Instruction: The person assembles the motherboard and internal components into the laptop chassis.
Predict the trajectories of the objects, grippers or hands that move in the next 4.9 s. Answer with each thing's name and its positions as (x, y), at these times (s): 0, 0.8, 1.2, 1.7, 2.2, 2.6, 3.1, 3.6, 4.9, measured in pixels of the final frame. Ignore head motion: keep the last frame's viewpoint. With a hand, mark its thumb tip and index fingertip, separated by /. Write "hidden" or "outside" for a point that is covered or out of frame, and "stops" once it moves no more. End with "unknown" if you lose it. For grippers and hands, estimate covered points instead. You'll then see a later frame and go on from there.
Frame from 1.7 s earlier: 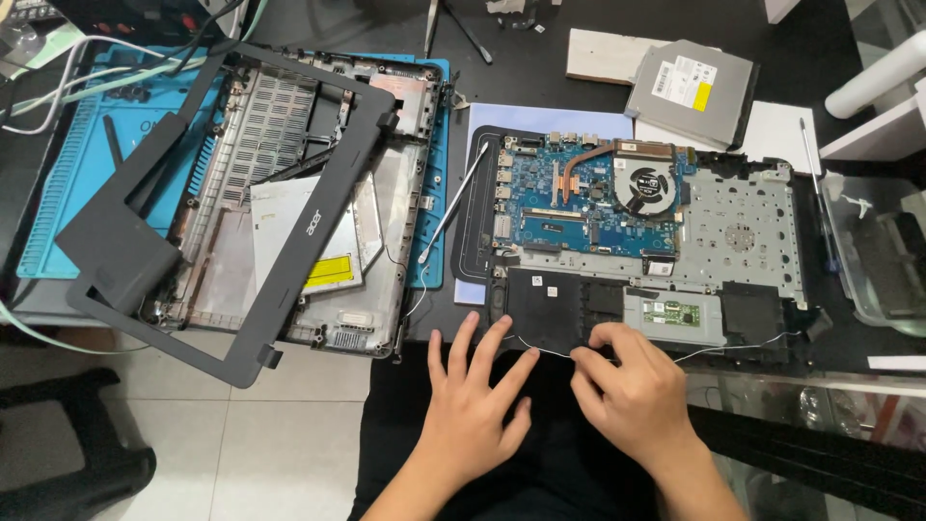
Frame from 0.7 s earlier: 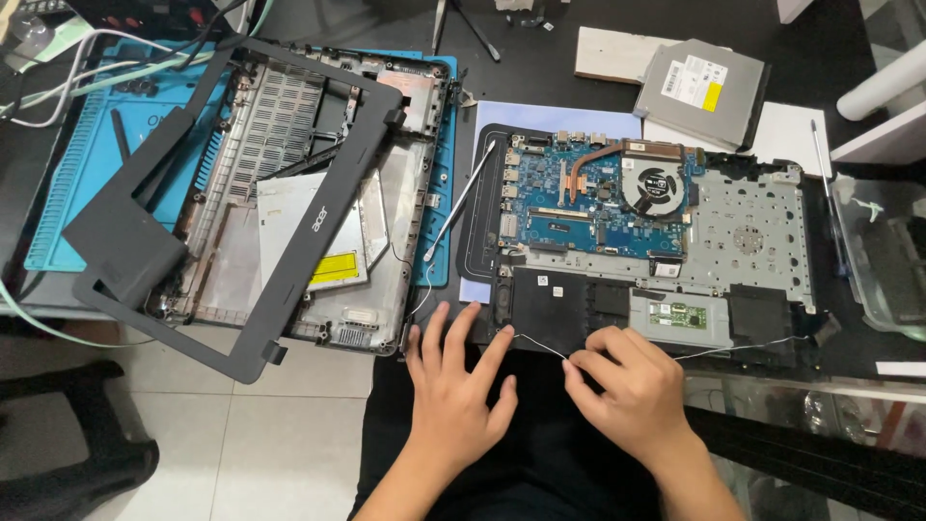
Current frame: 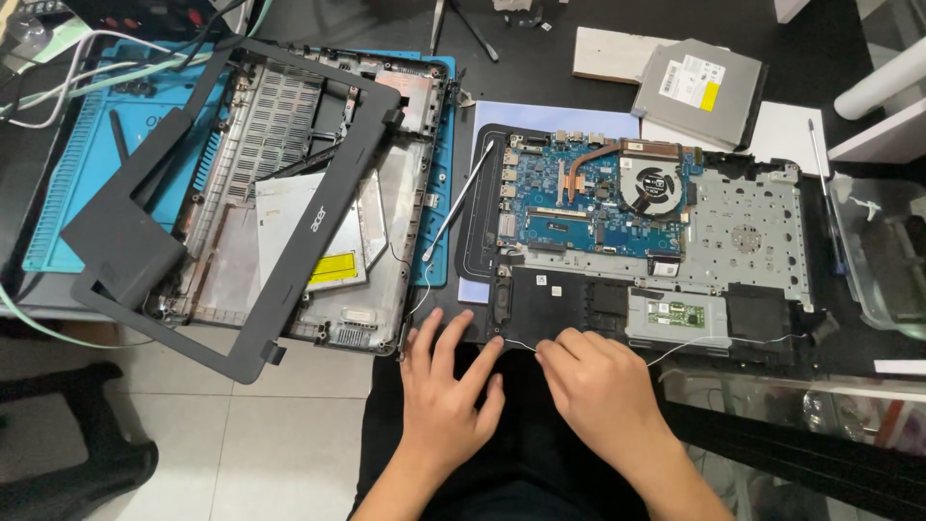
thin white speaker wire: (647, 363) (649, 346) (648, 352) (659, 365) (661, 364) (653, 345) (653, 359) (649, 375) (638, 366)
left hand: (496, 379)/(498, 340) (514, 386)/(512, 338) (516, 384)/(510, 334) (520, 390)/(513, 337) (523, 391)/(523, 335) (529, 388)/(536, 339) (558, 395)/(564, 341) stops
right hand: (542, 362)/(544, 352) (547, 342)/(542, 327) (546, 352)/(541, 339) (560, 365)/(552, 350) (569, 362)/(561, 349) (578, 339)/(572, 331) (584, 353)/(580, 338) (603, 376)/(598, 361) (616, 362)/(616, 354)

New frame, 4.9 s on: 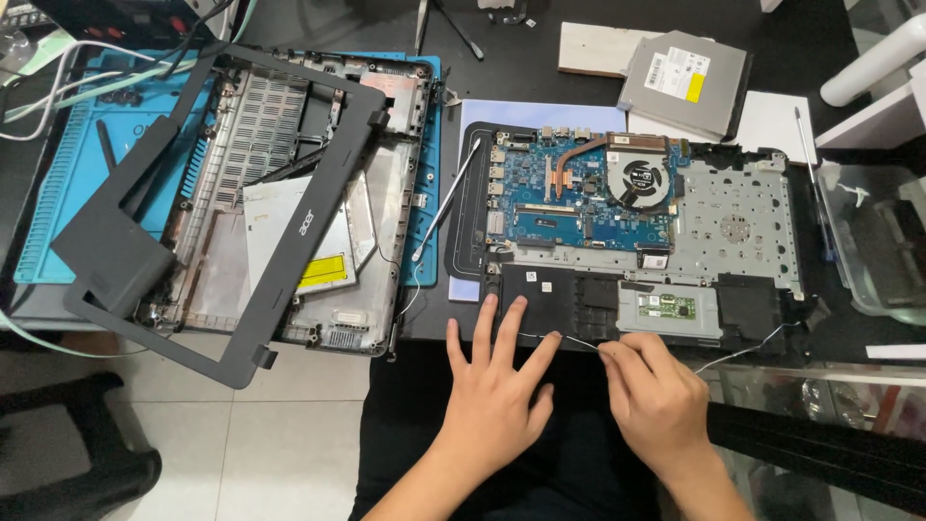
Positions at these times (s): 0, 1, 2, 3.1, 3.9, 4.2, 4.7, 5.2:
left hand: (547, 391)/(554, 336) (566, 409)/(577, 347) (562, 407)/(574, 346) (572, 399)/(593, 352) (572, 399)/(592, 356) (571, 402)/(596, 356) (594, 411)/(619, 356) (591, 406)/(615, 355)
right hand: (607, 356)/(607, 347) (621, 350)/(633, 348) (626, 355)/(634, 351) (619, 361)/(627, 353) (644, 356)/(649, 350) (643, 355)/(648, 349) (645, 370)/(643, 358) (645, 375)/(637, 357)

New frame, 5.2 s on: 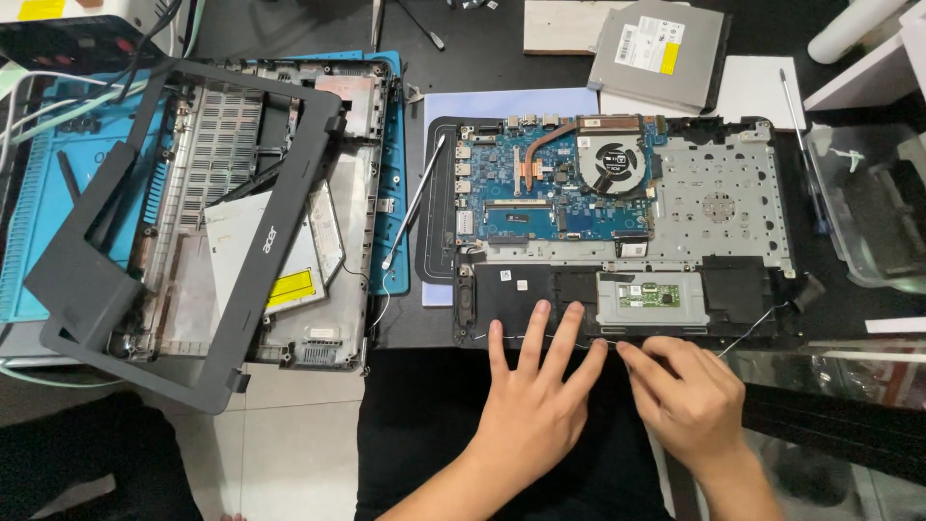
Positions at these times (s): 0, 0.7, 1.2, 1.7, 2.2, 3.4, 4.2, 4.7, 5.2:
left hand: (580, 398)/(600, 344) (588, 397)/(596, 346) (561, 409)/(569, 357) (594, 413)/(602, 347) (595, 413)/(601, 345) (543, 454)/(555, 412) (564, 464)/(587, 423) stops
right hand: (635, 362)/(625, 344) (629, 358)/(623, 344) (626, 358)/(622, 346) (629, 345)/(643, 343) (650, 340)/(661, 338) (649, 338)/(664, 341) (630, 358)/(642, 343) (629, 343)/(632, 336) (629, 337)/(637, 332)

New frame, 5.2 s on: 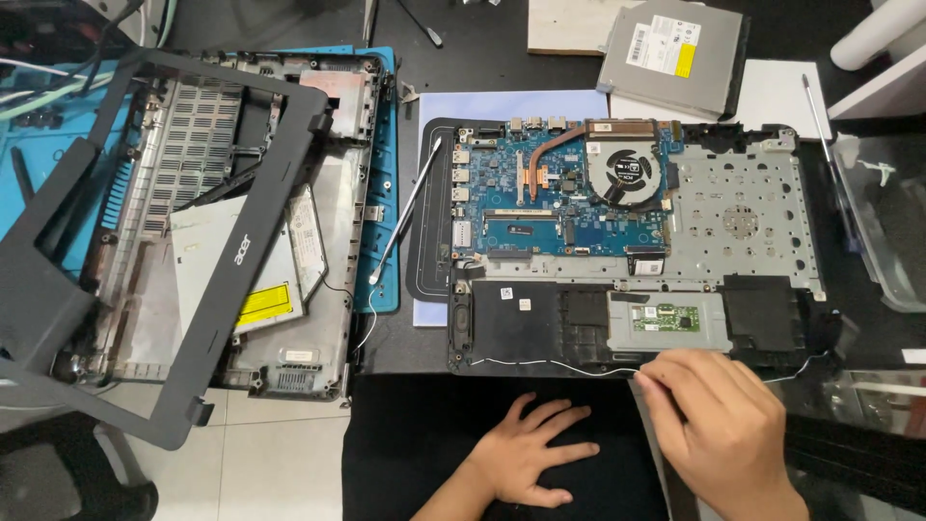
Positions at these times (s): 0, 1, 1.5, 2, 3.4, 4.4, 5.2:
thin white speaker wire: (629, 370) (611, 389) (621, 377) (615, 387) (628, 369) (632, 368) (645, 363)
left hand: (569, 500)/(593, 449) (568, 404)/(556, 363) (563, 412)/(561, 368) (567, 415)/(557, 366) (604, 428)/(593, 361) (602, 424)/(613, 369) (620, 444)/(617, 382)
right hand: (643, 373)/(652, 368) (595, 389)/(608, 377) (598, 377)/(607, 374) (592, 369)/(603, 376) (631, 380)/(638, 373) (646, 383)/(644, 368) (667, 368)/(682, 364)

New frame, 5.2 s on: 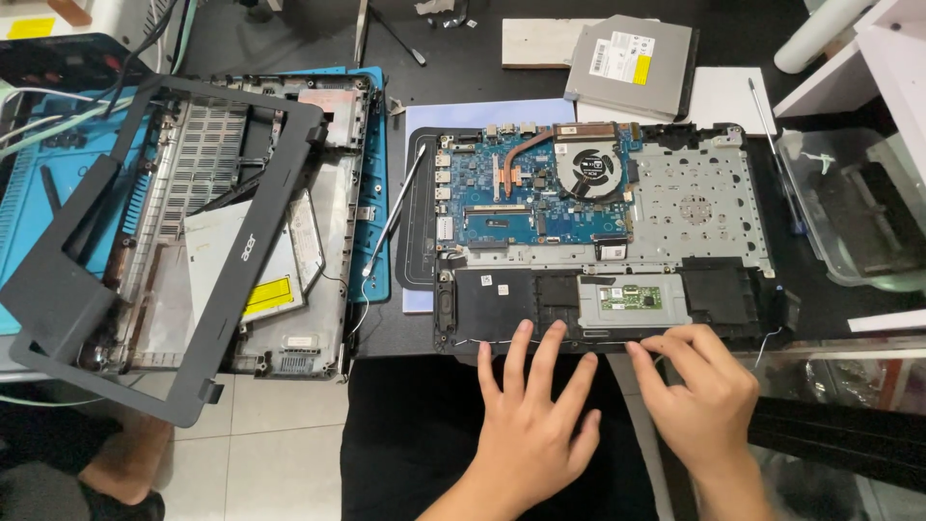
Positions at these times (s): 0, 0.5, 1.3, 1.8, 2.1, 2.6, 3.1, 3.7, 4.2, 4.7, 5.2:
left hand: (595, 418)/(589, 358) (607, 417)/(605, 350) (608, 415)/(608, 348) (613, 422)/(615, 354) (654, 482)/(663, 424) (654, 468)/(658, 403) (638, 466)/(638, 412) (612, 455)/(606, 403) (591, 438)/(573, 408) (601, 444)/(581, 409) (598, 443)/(579, 412)
right hand: (636, 346)/(649, 341) (647, 349)/(657, 342) (660, 343)/(671, 338) (661, 347)/(679, 341) (681, 346)/(693, 339) (688, 350)/(700, 340) (684, 354)/(693, 344) (648, 377)/(647, 357) (613, 354)/(619, 348) (613, 359)/(617, 359) (617, 354)/(621, 355)

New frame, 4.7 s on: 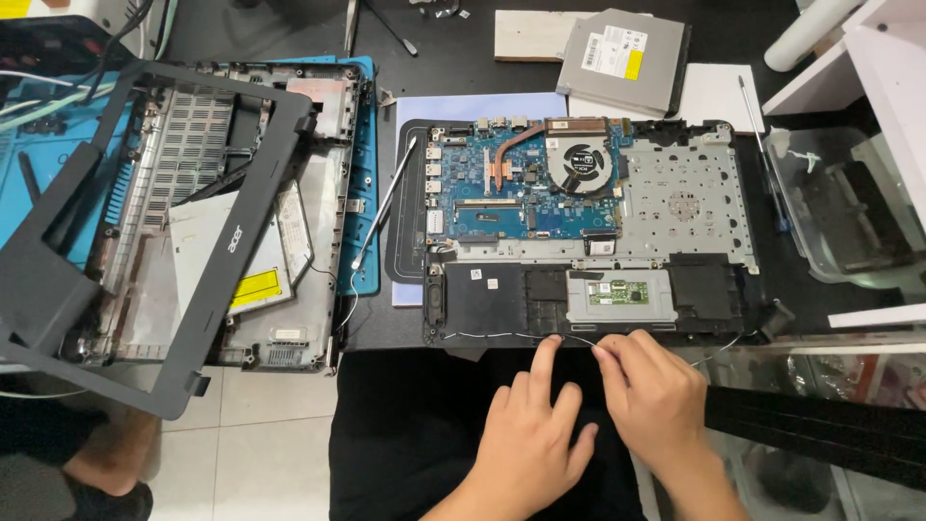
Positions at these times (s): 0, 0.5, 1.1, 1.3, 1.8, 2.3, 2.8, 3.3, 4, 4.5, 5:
left hand: (590, 433)/(570, 398) (587, 431)/(568, 401) (583, 432)/(565, 405) (583, 431)/(567, 401) (600, 434)/(584, 407) (612, 440)/(593, 410) (596, 441)/(580, 402) (592, 429)/(565, 401) (605, 437)/(578, 406) (607, 442)/(576, 411) (614, 449)/(590, 417)
right hand: (602, 349)/(607, 348) (606, 344)/(610, 345) (606, 340)/(613, 342) (601, 349)/(607, 349) (610, 343)/(619, 343) (613, 338)/(628, 337) (610, 344)/(631, 348) (599, 352)/(596, 339) (616, 359)/(602, 339) (606, 342)/(616, 339) (630, 334)/(639, 323)

